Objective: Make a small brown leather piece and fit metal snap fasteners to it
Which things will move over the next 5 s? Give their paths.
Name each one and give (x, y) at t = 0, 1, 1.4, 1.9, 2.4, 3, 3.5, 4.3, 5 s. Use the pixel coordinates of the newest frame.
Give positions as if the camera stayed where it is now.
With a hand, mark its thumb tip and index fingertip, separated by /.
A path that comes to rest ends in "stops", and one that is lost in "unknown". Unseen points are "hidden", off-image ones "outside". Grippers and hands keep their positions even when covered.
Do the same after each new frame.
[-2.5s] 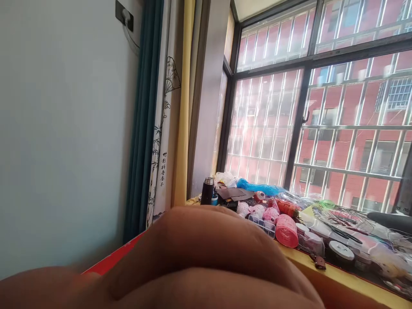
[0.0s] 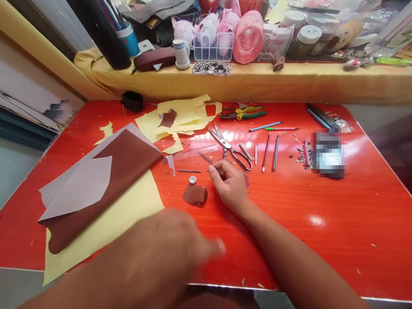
narrow brown leather strip: (205, 158) (205, 158) (205, 158) (205, 158) (205, 158) (203, 154) (195, 155) (175, 182) (179, 182)
left hand: (183, 235)/(211, 226) (186, 188)/(186, 185) (185, 186)/(186, 187) (187, 185)/(192, 175) (183, 180)/(189, 174) (180, 171)/(185, 158) (174, 168)/(180, 161) (176, 173)/(181, 180) (184, 183)/(188, 185)
right hand: (209, 167)/(213, 176) (198, 178)/(201, 184) (197, 178)/(200, 184) (195, 183)/(198, 188) (202, 170)/(204, 175) (205, 158)/(207, 156) (200, 161)/(202, 163) (184, 179)/(186, 181) (187, 181)/(190, 184)

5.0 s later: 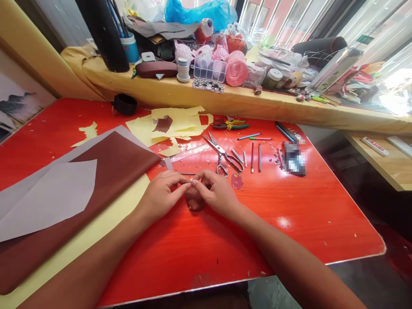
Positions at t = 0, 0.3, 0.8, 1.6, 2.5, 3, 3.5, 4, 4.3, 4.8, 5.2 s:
narrow brown leather strip: (184, 183) (186, 183) (189, 183) (186, 182) (189, 181) (191, 182) (194, 183) hidden hidden hidden hidden
tiny metal snap stud: hidden hidden hidden hidden (268, 171) (257, 180) (207, 181) (192, 183) stops
left hand: (190, 183)/(192, 186) (191, 183)/(192, 185) (189, 185)/(186, 186) (185, 185)/(182, 184) (190, 183)/(186, 185) (192, 182)/(189, 185) (196, 181)/(195, 186) (195, 182)/(193, 194) (193, 181)/(192, 190) stops
right hand: (193, 181)/(194, 185) (192, 182)/(194, 185) (228, 173)/(228, 176) (278, 162)/(277, 162) (269, 173)/(270, 175) (258, 181)/(259, 184) (209, 182)/(210, 184) (194, 185)/(194, 186) (196, 185)/(192, 185) stops

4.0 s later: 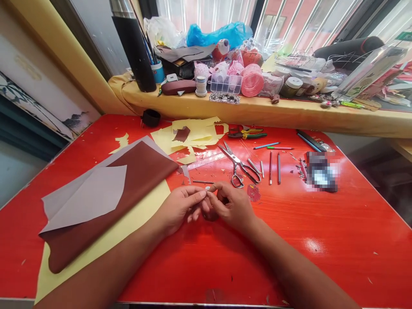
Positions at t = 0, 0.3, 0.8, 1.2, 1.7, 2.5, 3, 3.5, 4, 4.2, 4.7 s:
left hand: (210, 191)/(208, 203) (208, 190)/(207, 199) (212, 193)/(208, 201) (210, 192)/(205, 200) (209, 191)/(206, 193) (211, 193)/(209, 196) (211, 196)/(208, 197) (211, 196)/(208, 199) (209, 196)/(205, 199) (209, 198)/(206, 199) (203, 199)/(205, 200)
right hand: (209, 194)/(209, 195) (211, 194)/(207, 194) (211, 196)/(210, 196) (212, 196)/(210, 196) (213, 196)/(211, 197) (212, 197)/(211, 198) (212, 197)/(211, 197) (211, 197)/(212, 200) (209, 197)/(210, 197) (210, 197)/(210, 197) (213, 201)/(211, 201)

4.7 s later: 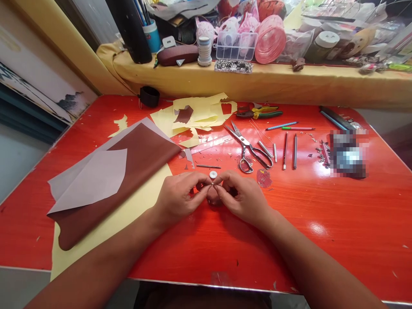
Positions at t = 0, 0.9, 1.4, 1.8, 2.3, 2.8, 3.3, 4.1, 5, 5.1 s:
small rounded brown leather piece: (214, 197) (214, 197) (214, 197) (214, 197) (214, 197) (214, 197) (214, 197) (217, 197) (210, 179) (210, 181)
narrow brown leather strip: (211, 185) (211, 186) (211, 187) (211, 188) (208, 186) (209, 184) (211, 183) (232, 163) (207, 196) (209, 192)
left hand: (208, 184)/(210, 186) (209, 185)/(211, 188) (208, 187)/(211, 189) (208, 187)/(210, 189) (212, 189)/(210, 189) (212, 185)/(210, 187) (213, 184)/(210, 187) (216, 180)/(220, 180) (214, 172)/(212, 166) (214, 175)/(213, 170)
right hand: (218, 187)/(216, 186) (217, 189)/(215, 189) (216, 190)/(216, 188) (215, 191)/(215, 189) (215, 192)/(215, 190) (215, 186)/(216, 188) (216, 184)/(219, 186) (239, 164)/(241, 169) (217, 197)/(218, 200) (218, 194)/(218, 197)

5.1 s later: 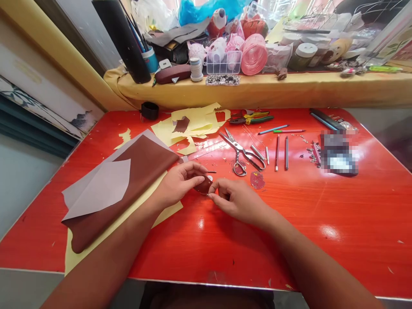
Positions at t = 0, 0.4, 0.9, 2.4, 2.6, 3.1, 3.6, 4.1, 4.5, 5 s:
left hand: (207, 179)/(207, 174) (206, 182)/(207, 178) (208, 185)/(210, 179) (210, 187)/(211, 183) (209, 187)/(211, 184) (209, 186)/(211, 183) (211, 187)/(212, 179) (212, 187)/(210, 188) stops
right hand: (212, 197)/(212, 199) (212, 190)/(213, 191) (213, 192)/(213, 193) (213, 192)/(214, 191) (212, 192)/(213, 189) (213, 190)/(214, 191) (214, 188)/(215, 191) (213, 189)/(214, 192) stops

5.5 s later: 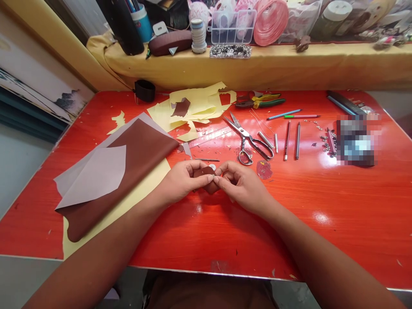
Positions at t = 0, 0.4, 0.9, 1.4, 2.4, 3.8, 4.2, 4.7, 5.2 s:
left hand: (217, 177)/(213, 178) (219, 177)/(214, 180) (210, 177)/(211, 179) (212, 180)/(215, 181) (215, 178)/(211, 180) (216, 178)/(210, 178) (210, 179)/(209, 180) stops
right hand: (214, 179)/(217, 179) (214, 178)/(219, 179) (219, 179)/(218, 179) (223, 178)/(217, 180) (217, 180)/(218, 181) (214, 177)/(219, 179) (218, 181)/(218, 183) stops

